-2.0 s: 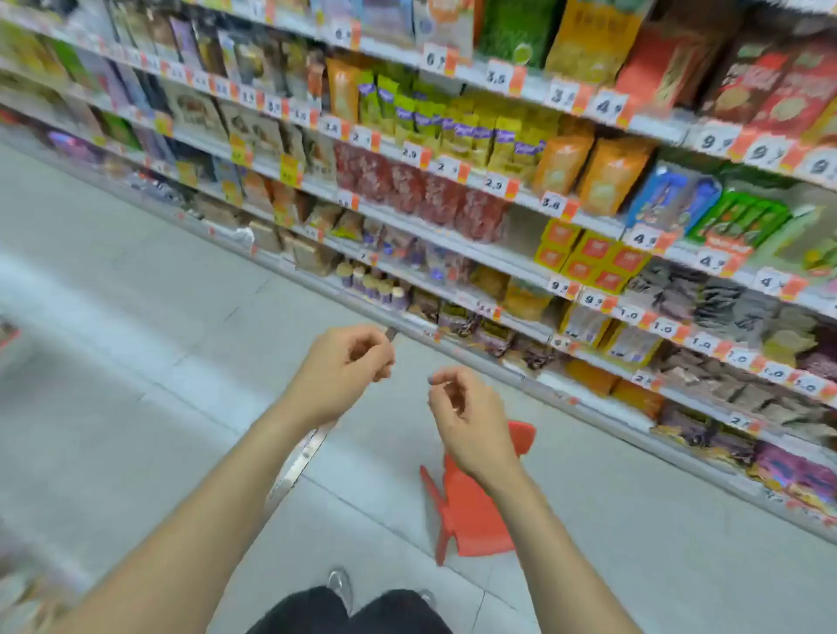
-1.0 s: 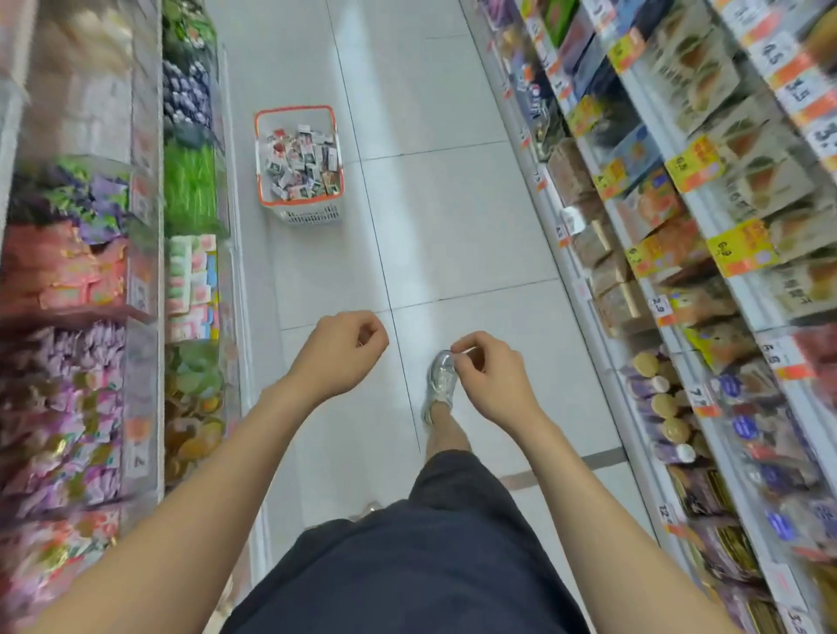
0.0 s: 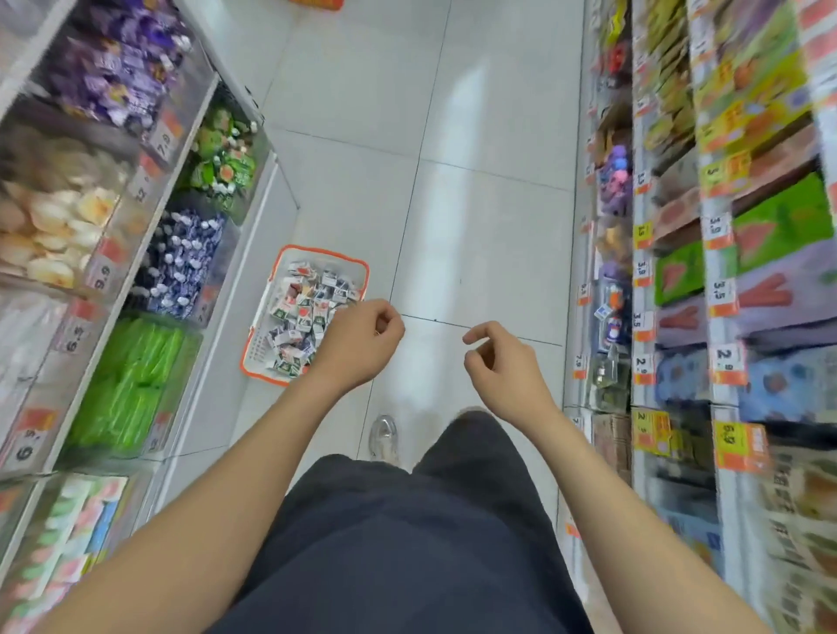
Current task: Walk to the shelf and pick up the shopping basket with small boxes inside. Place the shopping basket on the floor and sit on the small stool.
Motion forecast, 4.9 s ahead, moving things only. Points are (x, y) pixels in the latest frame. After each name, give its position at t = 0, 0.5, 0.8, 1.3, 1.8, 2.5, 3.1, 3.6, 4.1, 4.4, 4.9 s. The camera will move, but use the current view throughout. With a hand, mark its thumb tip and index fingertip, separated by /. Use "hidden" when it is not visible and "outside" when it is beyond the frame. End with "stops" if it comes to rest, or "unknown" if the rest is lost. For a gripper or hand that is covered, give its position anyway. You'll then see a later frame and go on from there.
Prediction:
white shopping basket with orange handles: (303, 316) (303, 316) (303, 316) (303, 316) (301, 316) (299, 320) (291, 320) (301, 330) (322, 496) outside outside
left hand: (395, 324)/(399, 339) (392, 145)/(401, 150) (336, 164)/(340, 165) (321, 267)/(317, 269) (337, 281)/(336, 283) (308, 379)/(294, 398) (294, 313)/(288, 311) (297, 366)/(292, 346) (339, 572)/(321, 555) outside outside
right hand: (480, 355)/(469, 345) (439, 126)/(430, 131) (369, 128)/(359, 127) (331, 237)/(332, 241) (321, 253)/(321, 252) (303, 333)/(300, 335) (301, 297)/(297, 302) (284, 295)/(289, 299) (255, 486)/(262, 491) outside outside

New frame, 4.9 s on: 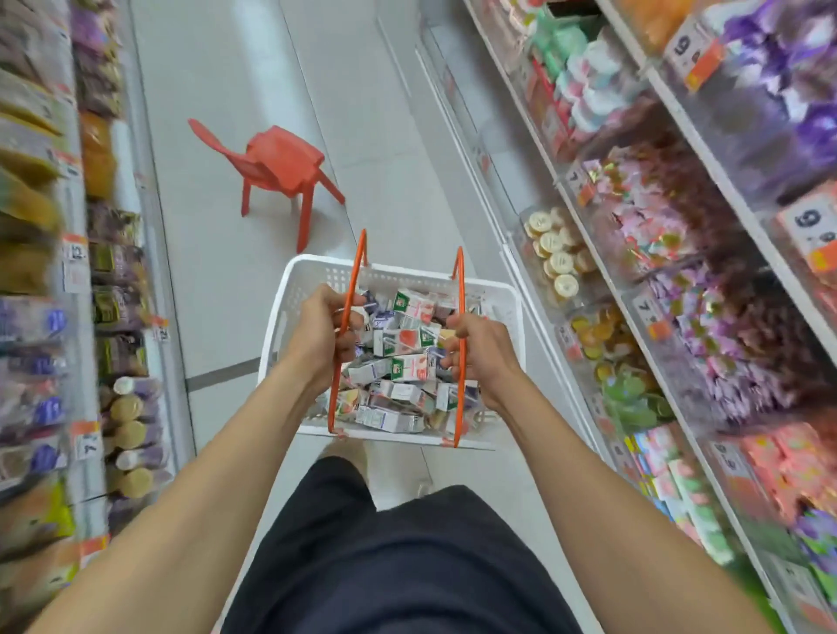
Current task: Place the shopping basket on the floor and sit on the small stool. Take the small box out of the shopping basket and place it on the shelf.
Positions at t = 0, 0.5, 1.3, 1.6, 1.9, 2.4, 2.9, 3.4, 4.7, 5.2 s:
white shopping basket with orange handles: (392, 353) (370, 143) (401, 126) (402, 152) (401, 161) stops
left hand: (343, 305)/(367, 304) (333, 28)/(354, 38) (388, 41)/(396, 58) (398, 73)/(396, 97) (396, 93)/(395, 109) (378, 90)/(392, 88) (430, 2)/(432, 15) (421, 3)/(423, 14) (397, 144)/(404, 149) (393, 162)/(404, 162)
right hand: (456, 330)/(444, 330) (418, 71)/(409, 72) (423, 80)/(419, 81) (408, 116)/(411, 123) (404, 127)/(410, 129) (414, 140)/(425, 154) (431, 35)/(431, 39) (428, 24)/(428, 28) (403, 163)/(402, 163) (405, 172)/(404, 167)

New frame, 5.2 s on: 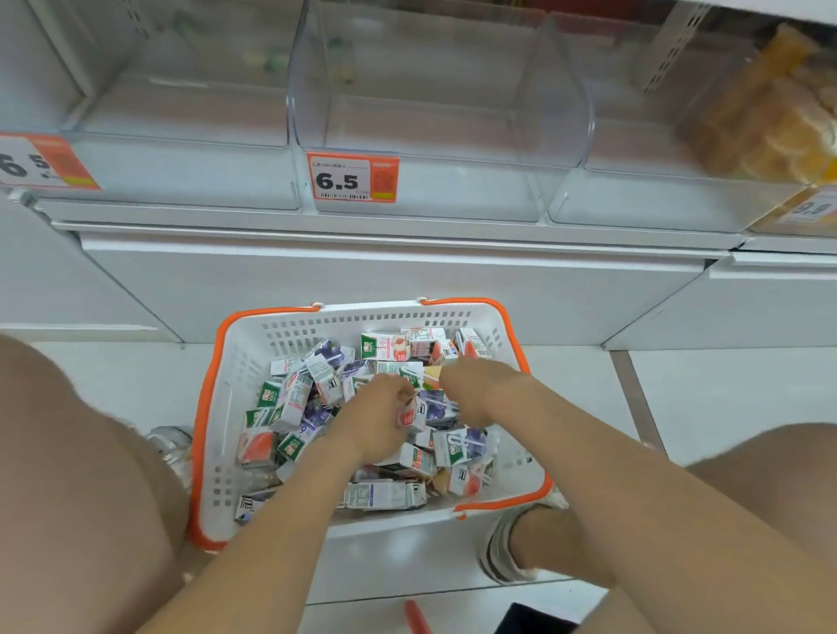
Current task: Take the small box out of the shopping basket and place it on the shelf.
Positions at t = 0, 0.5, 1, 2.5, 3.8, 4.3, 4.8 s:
small pink and white drink carton: (408, 416) (413, 408) (372, 409) (2, 56) outside stops
small purple and white drink carton: hidden hidden (451, 373) (138, 86) (158, 41) (186, 76) (401, 80)
clear plastic shelf bin: (183, 111) (183, 111) (183, 111) (183, 111) (174, 104) (177, 138) (156, 128)
left hand: (401, 428)/(408, 397) (412, 437)/(403, 399) (379, 433)/(368, 387) outside (77, 114)/(145, 114) (77, 167)/(129, 168) (318, 136)/(332, 103)
right hand: (480, 402)/(468, 400) (464, 426)/(451, 396) (453, 404)/(444, 362) (161, 120)/(93, 33) (180, 61)/outside (208, 93)/(156, 19) (402, 95)/(399, 14)

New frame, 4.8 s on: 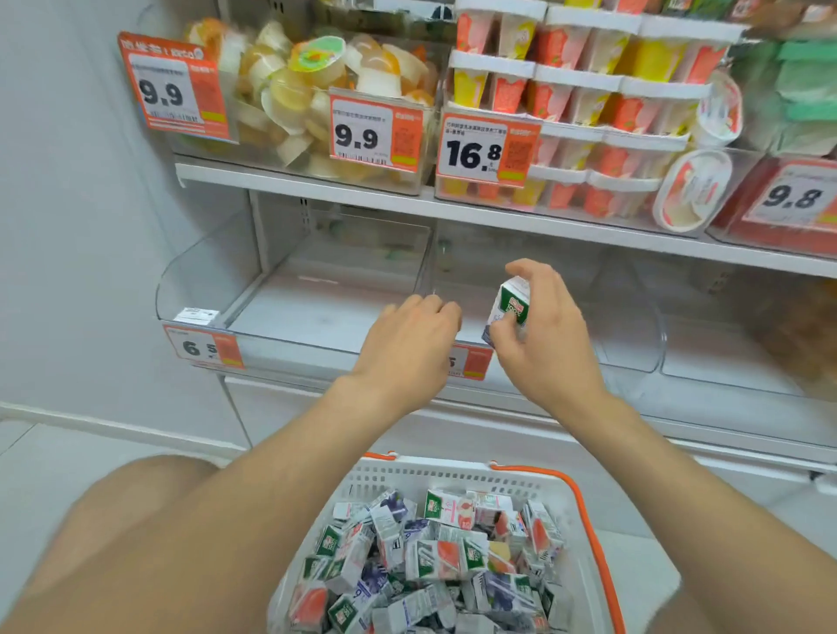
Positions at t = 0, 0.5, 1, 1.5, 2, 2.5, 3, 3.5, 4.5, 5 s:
small purple and white drink carton: (507, 311) (576, 333) (572, 331) (670, 339) (748, 337) (729, 351) (674, 390) (660, 414) (653, 407) (653, 407)
clear plastic shelf bin: (543, 314) (529, 320) (517, 326) (518, 331) (498, 327) stops
clear plastic shelf bin: (732, 340) (732, 340) (732, 340) (732, 340) (732, 340) (749, 359) (774, 373) (755, 363) stops
left hand: (437, 338)/(451, 317) (503, 355)/(516, 349) (493, 374)/(519, 369) (596, 392)/(592, 382) (689, 393)/(685, 384) (673, 388)/(697, 378) (686, 410)/(690, 404) (668, 417)/(649, 399) outside outside
right hand: (507, 320)/(511, 272) (595, 325)/(588, 285) (589, 333)/(595, 279) (691, 334)/(701, 295) (783, 349)/(782, 306) (774, 359)/(751, 320) (695, 388)/(672, 353) (710, 411)/(668, 384) outside outside

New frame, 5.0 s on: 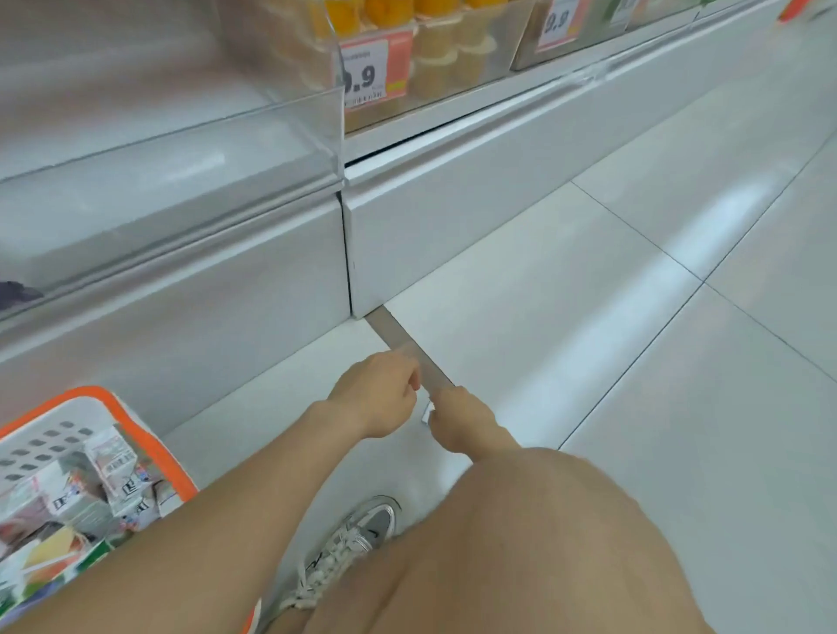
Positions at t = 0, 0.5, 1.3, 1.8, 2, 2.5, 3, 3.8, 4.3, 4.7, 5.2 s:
small purple and white drink carton: (13, 290) (13, 290) (13, 290) (13, 290) (13, 290) outside outside outside outside outside outside
orange and white 6.5 price tag: (429, 414) (421, 421) outside outside outside outside stops
left hand: (400, 381)/(412, 386) (374, 398)/(384, 402) (51, 354)/outside outside outside outside outside outside outside outside outside
right hand: (446, 414)/(441, 411) (441, 436)/(439, 414) (49, 306)/(39, 284) outside outside outside outside outside outside outside outside

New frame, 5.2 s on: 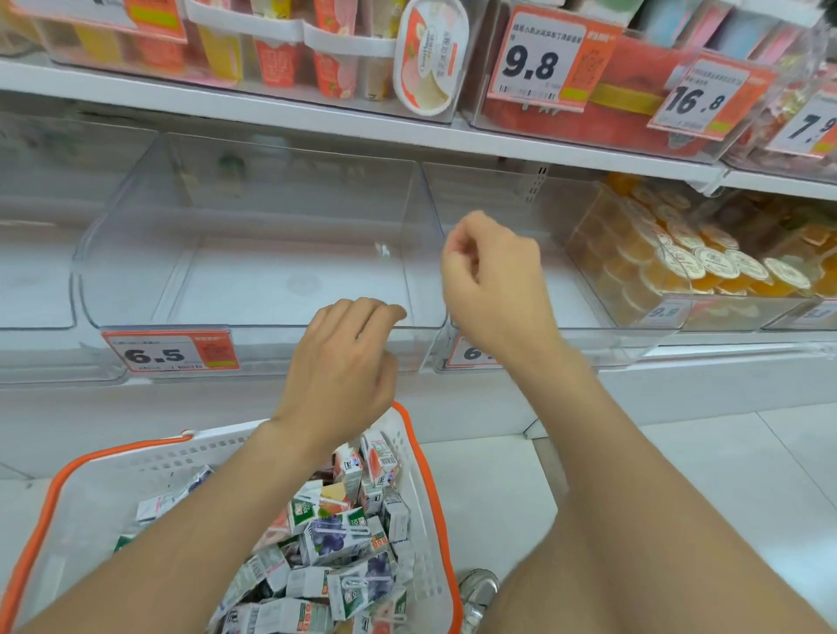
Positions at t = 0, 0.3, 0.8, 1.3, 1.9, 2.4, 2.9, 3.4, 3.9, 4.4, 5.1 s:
small pink and white drink carton: hidden hidden hidden hidden hidden hidden (231, 502) (158, 449) (24, 359) outside hidden
small purple and white drink carton: hidden hidden hidden hidden hidden (314, 543) (298, 535) (249, 402) (173, 303) outside outside
left hand: (371, 348)/(393, 317) (250, 412)/(260, 410) (212, 557)/(225, 549) (179, 567)/(206, 550) (192, 597)/(204, 570) (242, 546)/(245, 504) (249, 509)/(227, 502) (177, 374)/(125, 439) outside/(3, 356) outside outside
right hand: (464, 255)/(450, 260) (334, 441)/(352, 455) (317, 526)/(304, 529) (297, 505)/(291, 523) (302, 535)/(288, 538) (363, 622)/(362, 566) (299, 588)/(299, 509) (212, 399)/(202, 404) (137, 272)/(141, 289) outside outside

